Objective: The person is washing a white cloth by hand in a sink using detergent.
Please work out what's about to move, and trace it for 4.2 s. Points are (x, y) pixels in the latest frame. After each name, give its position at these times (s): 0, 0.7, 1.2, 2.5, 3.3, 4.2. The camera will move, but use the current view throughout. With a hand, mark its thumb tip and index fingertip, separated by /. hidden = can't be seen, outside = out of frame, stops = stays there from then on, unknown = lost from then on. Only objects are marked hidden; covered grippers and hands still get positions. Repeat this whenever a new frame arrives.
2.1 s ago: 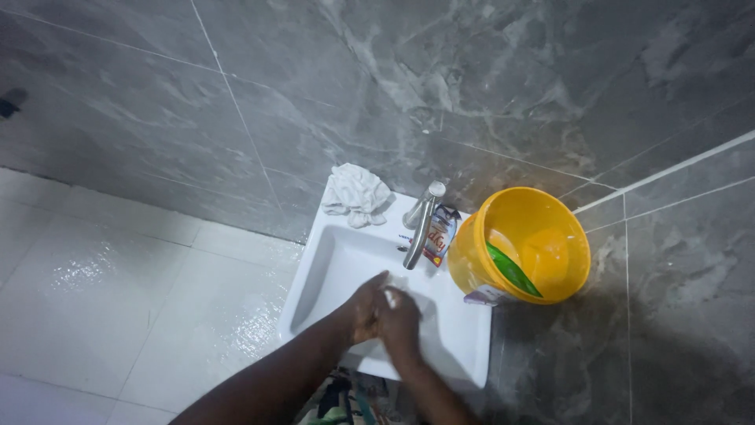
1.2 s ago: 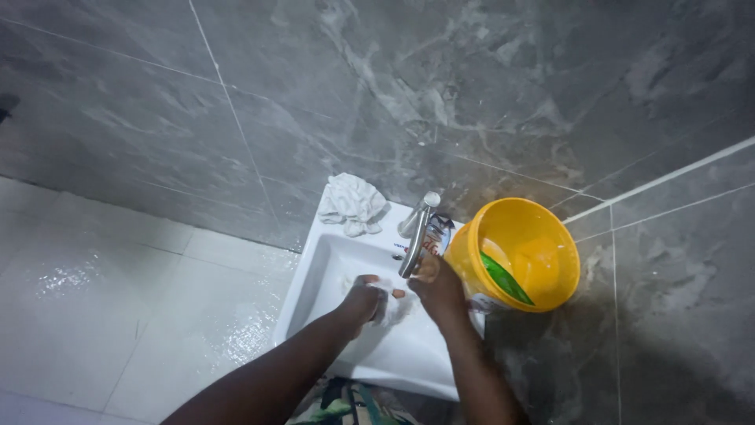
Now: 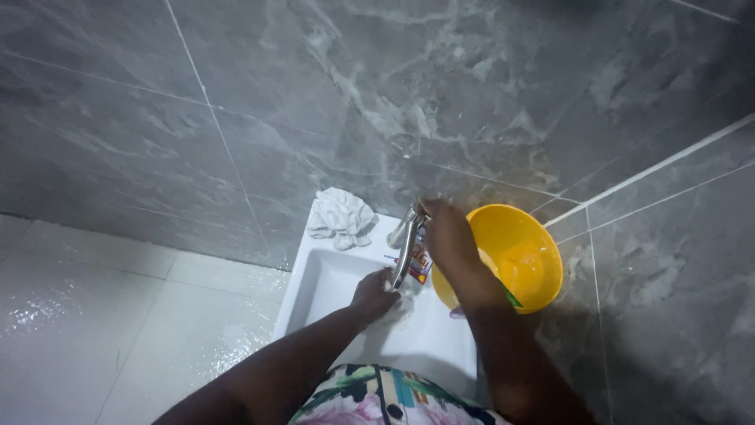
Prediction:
small wet white cloth: (398, 300) (395, 305) (383, 323) (376, 307) (375, 306) (372, 299)
left hand: (399, 295)/(396, 282) (392, 285)/(397, 278) (377, 320)/(376, 323) (377, 283)/(380, 273) (343, 275)/(358, 295) (357, 296)/(366, 270)
right hand: (429, 218)/(421, 211) (394, 274)/(387, 273) (371, 272)/(373, 302) (377, 318)/(384, 299) (403, 296)/(410, 289) (379, 312)/(374, 295)

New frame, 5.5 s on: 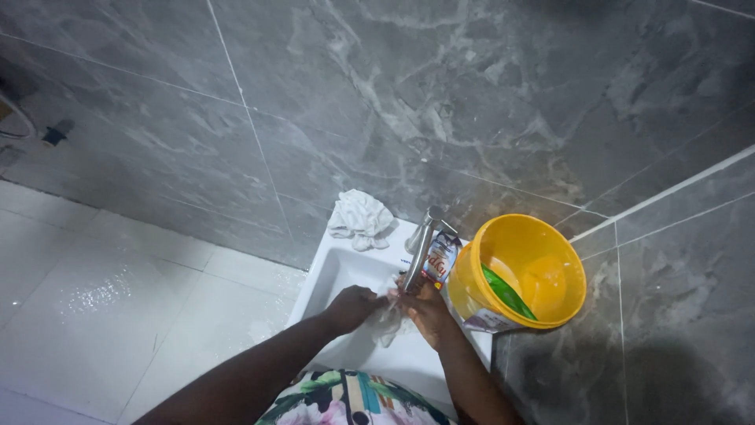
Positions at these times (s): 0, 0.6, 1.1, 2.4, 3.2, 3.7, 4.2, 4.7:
small wet white cloth: (390, 315) (375, 286) (376, 301) (375, 313) (376, 324) (387, 314) (395, 301) (385, 299)
left hand: (390, 310)/(373, 317) (352, 253)/(374, 257) (362, 277)/(372, 282) (359, 293)/(345, 305) (376, 298)/(387, 307) (377, 299)/(374, 303) (380, 274)/(381, 290) (355, 273)/(350, 275)
right hand: (397, 296)/(401, 280) (406, 315)/(406, 296) (408, 293)/(407, 291) (390, 284)/(394, 281) (382, 304)/(381, 309) (392, 329)/(396, 301) (407, 307)/(408, 293) (413, 317)/(421, 310)

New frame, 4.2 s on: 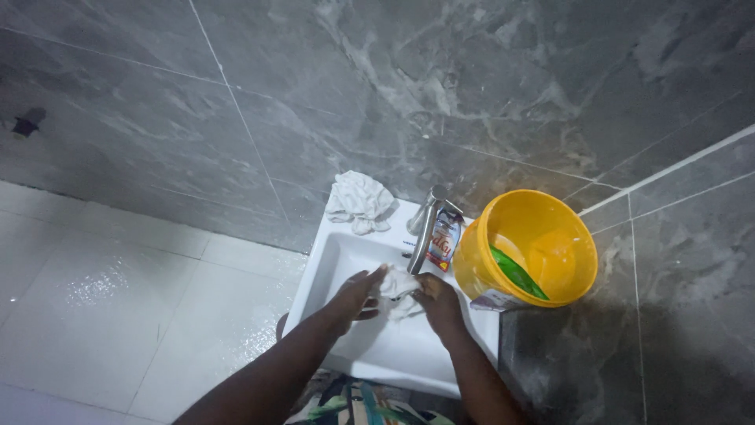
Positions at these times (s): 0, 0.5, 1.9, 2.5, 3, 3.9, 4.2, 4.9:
small wet white cloth: (400, 289) (389, 287) (402, 307) (380, 319) (393, 296) (400, 292) stops
left hand: (383, 264)/(386, 278) (357, 262)/(352, 263) (387, 285)/(407, 305) (379, 314)/(391, 309) (434, 288)/(434, 293) (375, 267)/(383, 264) (394, 297)/(393, 272) (392, 264)/(393, 265)
right hand: (413, 294)/(413, 280) (420, 305)/(428, 296) (421, 279)/(417, 269) (367, 308)/(358, 307) (424, 296)/(435, 271) (433, 280)/(433, 274) (360, 294)/(370, 290) (422, 300)/(435, 309)

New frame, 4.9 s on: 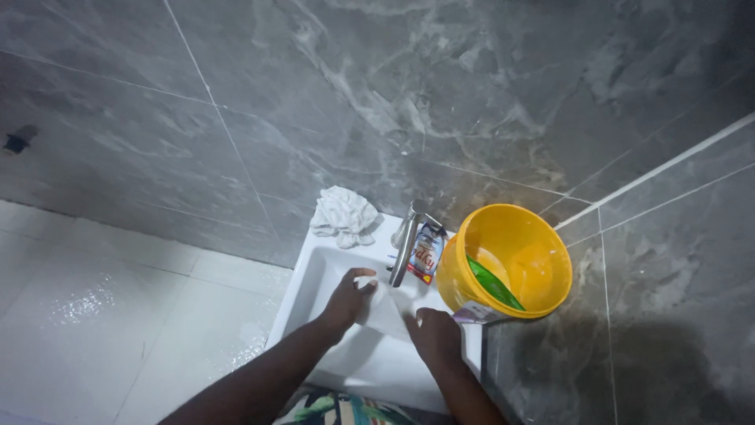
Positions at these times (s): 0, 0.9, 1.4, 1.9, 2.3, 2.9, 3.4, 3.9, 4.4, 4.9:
small wet white cloth: (383, 309) (377, 298) (383, 328) (375, 300) (372, 298) (373, 286) (367, 285) (377, 299) (349, 278) (359, 273)
left hand: (375, 277)/(377, 279) (366, 281)/(390, 296) (379, 291)/(389, 315) (341, 262)/(345, 279) (333, 251)/(343, 261) (337, 285)/(331, 254) (334, 265)/(339, 258) (357, 273)/(363, 286) (314, 244)/(345, 243) (356, 265)/(371, 283)
right hand: (405, 313)/(418, 321) (356, 305)/(359, 307) (391, 305)/(394, 317) (407, 305)/(409, 311) (400, 336)/(419, 325) (428, 301)/(419, 274) (389, 319)/(391, 300) (387, 299)/(384, 278) (384, 308)/(386, 310) (351, 288)/(350, 290)

